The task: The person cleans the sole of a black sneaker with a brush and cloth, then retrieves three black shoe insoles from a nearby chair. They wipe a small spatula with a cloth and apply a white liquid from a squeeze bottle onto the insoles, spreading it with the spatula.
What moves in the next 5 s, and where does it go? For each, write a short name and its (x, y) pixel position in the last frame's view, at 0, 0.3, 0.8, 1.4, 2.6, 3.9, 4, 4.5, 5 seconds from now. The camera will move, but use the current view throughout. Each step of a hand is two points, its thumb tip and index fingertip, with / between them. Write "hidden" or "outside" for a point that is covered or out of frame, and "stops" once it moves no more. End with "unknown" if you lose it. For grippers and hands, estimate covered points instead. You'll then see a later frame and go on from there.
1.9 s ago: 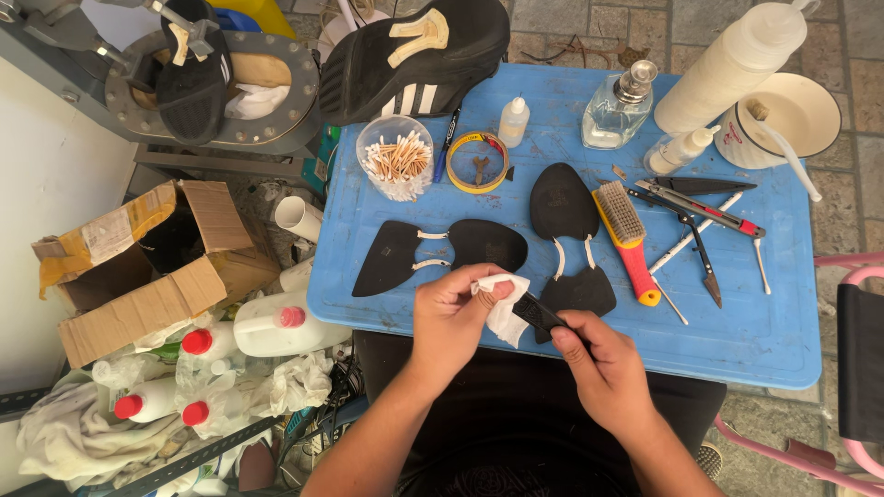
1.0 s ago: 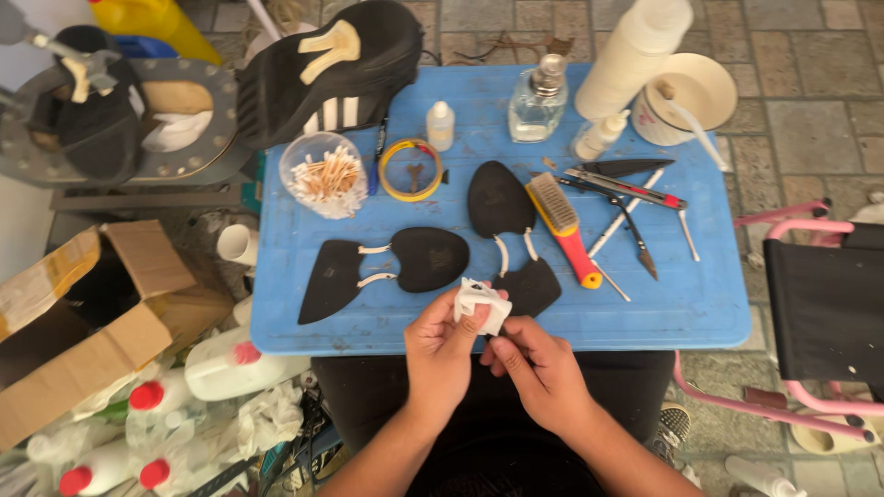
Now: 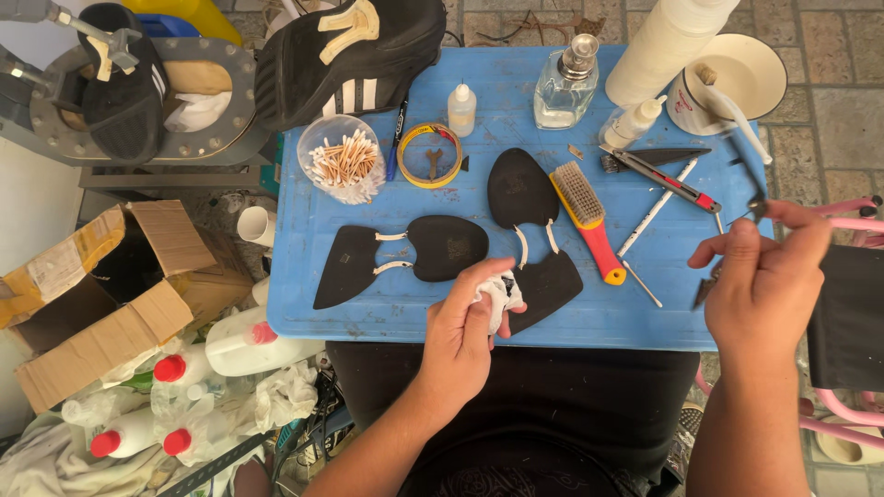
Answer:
crumpled white cloth: (499, 298) (491, 300) (498, 300) (487, 296) (497, 307) (476, 295) (476, 295) (470, 289) (467, 284)
small black strap-like piece: (508, 287) (507, 283) (517, 283) (503, 276) (502, 284) (484, 273) (482, 273) (476, 267) (471, 265)
black-handled metal snips: (757, 207) (707, 250) (665, 320) (652, 346) (617, 352) (596, 355) (593, 355) (575, 359) (565, 356)
left hand: (484, 292)/(504, 264) (496, 293)/(492, 283) (502, 296)/(486, 291) (496, 293)/(487, 278) (509, 305)/(485, 290) (494, 295)/(464, 282) (493, 294)/(464, 282) (486, 291)/(455, 278) (484, 285)/(452, 278)
right hand: (739, 226)/(759, 216) (648, 264)/(666, 229) (636, 300)/(638, 291) (591, 313)/(600, 300) (535, 296)/(553, 296) (509, 301)/(531, 301) (508, 299)/(530, 302) (500, 293)/(523, 300) (504, 291)/(519, 298)

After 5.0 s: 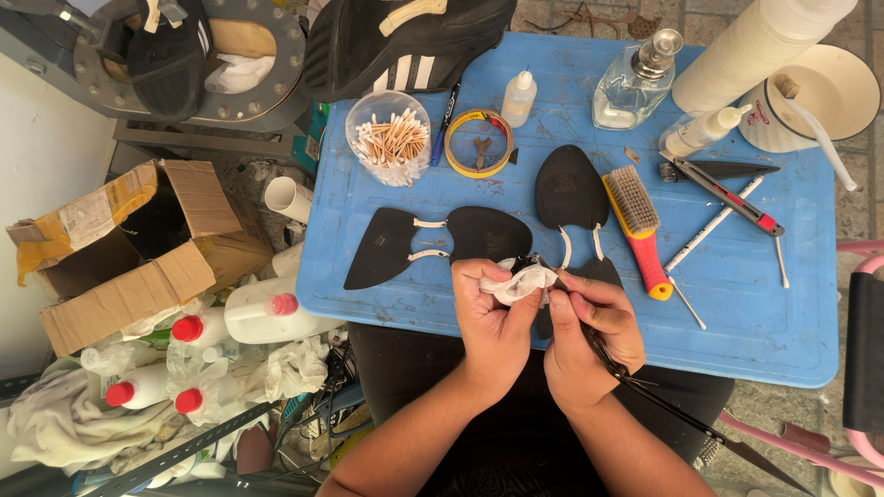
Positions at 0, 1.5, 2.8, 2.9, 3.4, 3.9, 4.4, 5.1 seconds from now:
crumpled white cloth: (518, 283) (544, 299) (546, 291) (544, 289) (552, 308) (550, 293) stops
small black strap-like piece: (525, 264) (553, 276) (554, 268) (553, 266) (563, 289) (549, 271) stops
black-handled metal snips: (619, 371) (703, 363) (678, 359) (672, 358) (653, 359) (694, 352) (700, 342) (674, 350)
left hand: (536, 286)/(503, 275) (542, 295)/(531, 280) (571, 293)/(537, 274) (568, 288)/(536, 274) (577, 295)/(545, 294) (559, 294)/(535, 278) (567, 289)/(536, 279) (562, 278)/(532, 277)
right hand: (557, 295)/(573, 304) (601, 304)/(618, 308) (583, 288)/(602, 299) (580, 285)/(599, 299) (582, 282)/(601, 287) (588, 300)/(610, 298) (593, 292)/(613, 297) (584, 286)/(603, 293)

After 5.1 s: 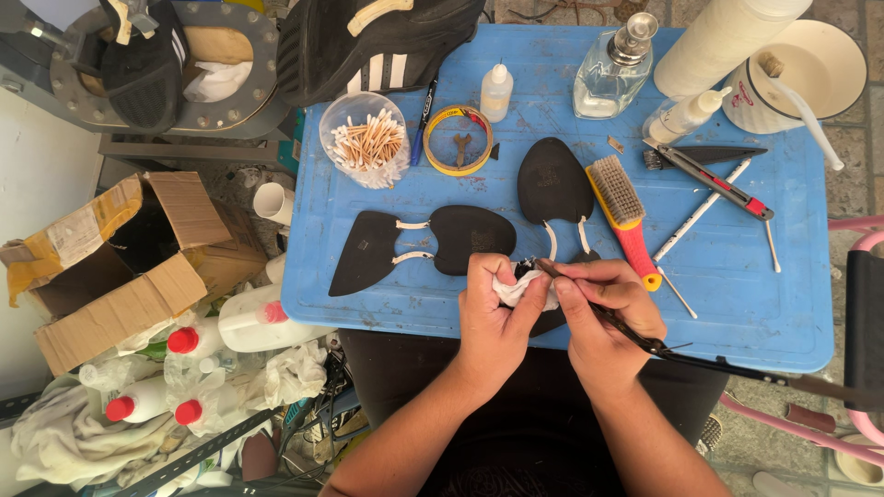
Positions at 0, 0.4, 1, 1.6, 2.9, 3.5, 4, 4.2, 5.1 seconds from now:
crumpled white cloth: (524, 290) (518, 296) (528, 304) (544, 307) (520, 325) (513, 312) (510, 315) (509, 311) (522, 310)
small black strap-like piece: (525, 268) (527, 280) (549, 285) hidden (538, 292) (533, 294) (533, 296) (530, 288) (547, 284)
black-handled metal snips: (655, 348) (641, 355) (642, 288) (684, 257) (676, 231) (599, 242) (590, 263) (628, 242) (704, 249)
left hand: (541, 277)/(510, 278) (550, 284)/(513, 287) (559, 308)/(526, 280) (565, 314)/(527, 286) (543, 313)/(515, 326) (528, 311)/(514, 286) (518, 317)/(514, 275) (520, 309)/(509, 271) (551, 300)/(557, 280)
right hand: (562, 285)/(582, 292) (562, 280)/(580, 287) (556, 304)/(555, 276) (603, 257)/(603, 251) (615, 257)/(611, 256) (582, 270)/(578, 274) (564, 292)/(557, 287) (607, 264)/(588, 275) (637, 276)/(624, 262)

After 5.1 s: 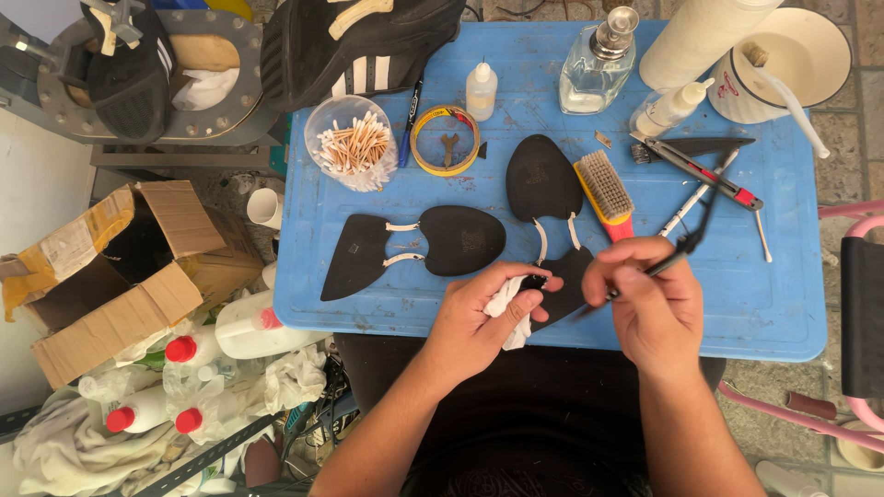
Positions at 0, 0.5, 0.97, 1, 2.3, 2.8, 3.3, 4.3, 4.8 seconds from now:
small black strap-like piece: (533, 283) (546, 297) (545, 293) (545, 293) (512, 288) (507, 268) (509, 272) (525, 270) (525, 268)
black-handled metal snips: (688, 243) (588, 246) (581, 238) (578, 237) (629, 223) (699, 256) (750, 243) (672, 342) (673, 346)
left hand: (538, 299)/(543, 279) (539, 310)/(541, 287) (543, 305)/(538, 285) (543, 306)/(538, 287) (502, 290)/(525, 274) (494, 276)/(504, 257) (514, 283)/(520, 264) (538, 273)/(538, 261) (539, 273)/(535, 257)
right hand: (622, 272)/(609, 258) (557, 298)/(560, 289) (566, 289)/(564, 278) (564, 290)/(563, 280) (612, 260)/(595, 264) (715, 279)/(727, 259) (750, 261)/(757, 259) (578, 302)/(601, 296) (575, 306)/(591, 300)

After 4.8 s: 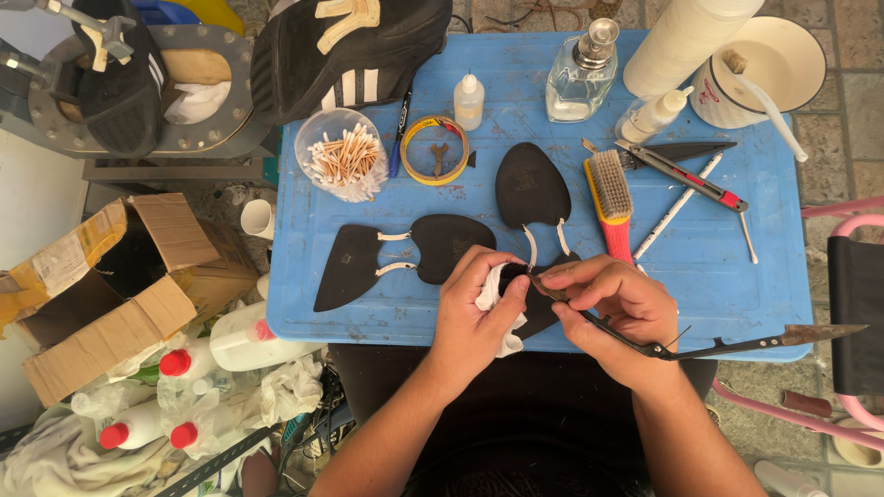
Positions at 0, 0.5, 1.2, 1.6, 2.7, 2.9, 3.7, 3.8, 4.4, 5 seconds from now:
black-handled metal snips: (658, 351) (660, 342) (639, 361) (661, 345) (657, 343) (656, 343) (647, 357) (640, 359) (657, 339) (658, 338)
left hand: (527, 281)/(522, 265) (529, 285)/(525, 266) (536, 284)/(522, 269) (543, 302)/(522, 274) (543, 302)/(523, 277) (544, 303)/(524, 277) (542, 297)/(529, 288) (543, 297)/(530, 289) (546, 303)/(526, 285) (548, 305)/(526, 284)

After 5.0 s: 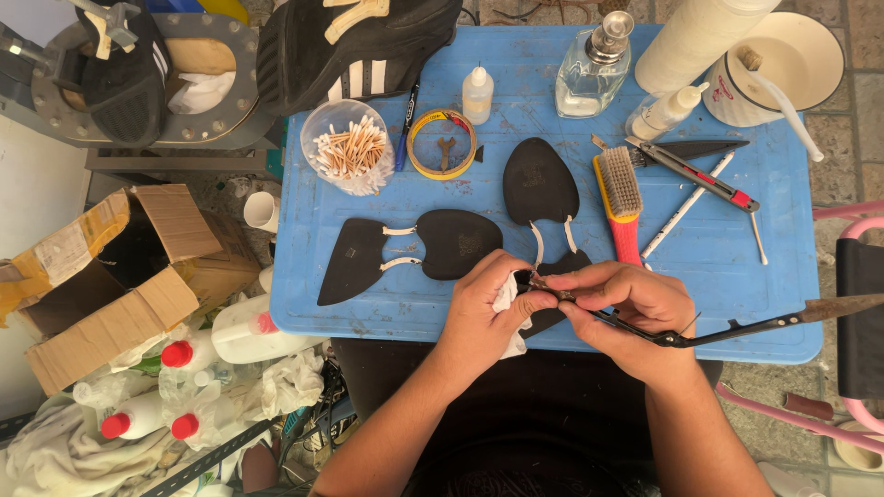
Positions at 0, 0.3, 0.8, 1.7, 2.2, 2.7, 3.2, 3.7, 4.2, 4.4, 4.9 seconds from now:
crumpled white cloth: (507, 306) (506, 307) (512, 315) (505, 311) (513, 311) (520, 315) (526, 315) (516, 318) (521, 320) (510, 313) (514, 312)
small black strap-like piece: (524, 280) (523, 280) (525, 285) (520, 285) (531, 292) (540, 299) (543, 302) (536, 300) (527, 279) (518, 271) (523, 266)
black-handled metal snips: (670, 338) (665, 340) (656, 354) (659, 350) (708, 329) (645, 306) (641, 321) (674, 280) (745, 259) (733, 239) (702, 228)
left hand: (557, 303)/(535, 280) (553, 298)/(534, 281) (555, 293)/(546, 289) (552, 299)/(540, 289) (566, 325)/(547, 302) (572, 350)/(540, 299) (576, 347)/(542, 301) (573, 340)/(549, 302) (531, 292)/(540, 274) (528, 291)/(521, 268) (532, 287)/(516, 269)
right hand: (571, 309)/(588, 308) (567, 309)/(584, 307) (564, 302)/(588, 307) (562, 308)/(585, 312) (619, 289)/(606, 272) (551, 311)/(553, 292) (561, 299)/(555, 294) (608, 279)/(597, 281) (690, 258)/(690, 284) (679, 246)/(656, 259) (598, 284)/(607, 271)

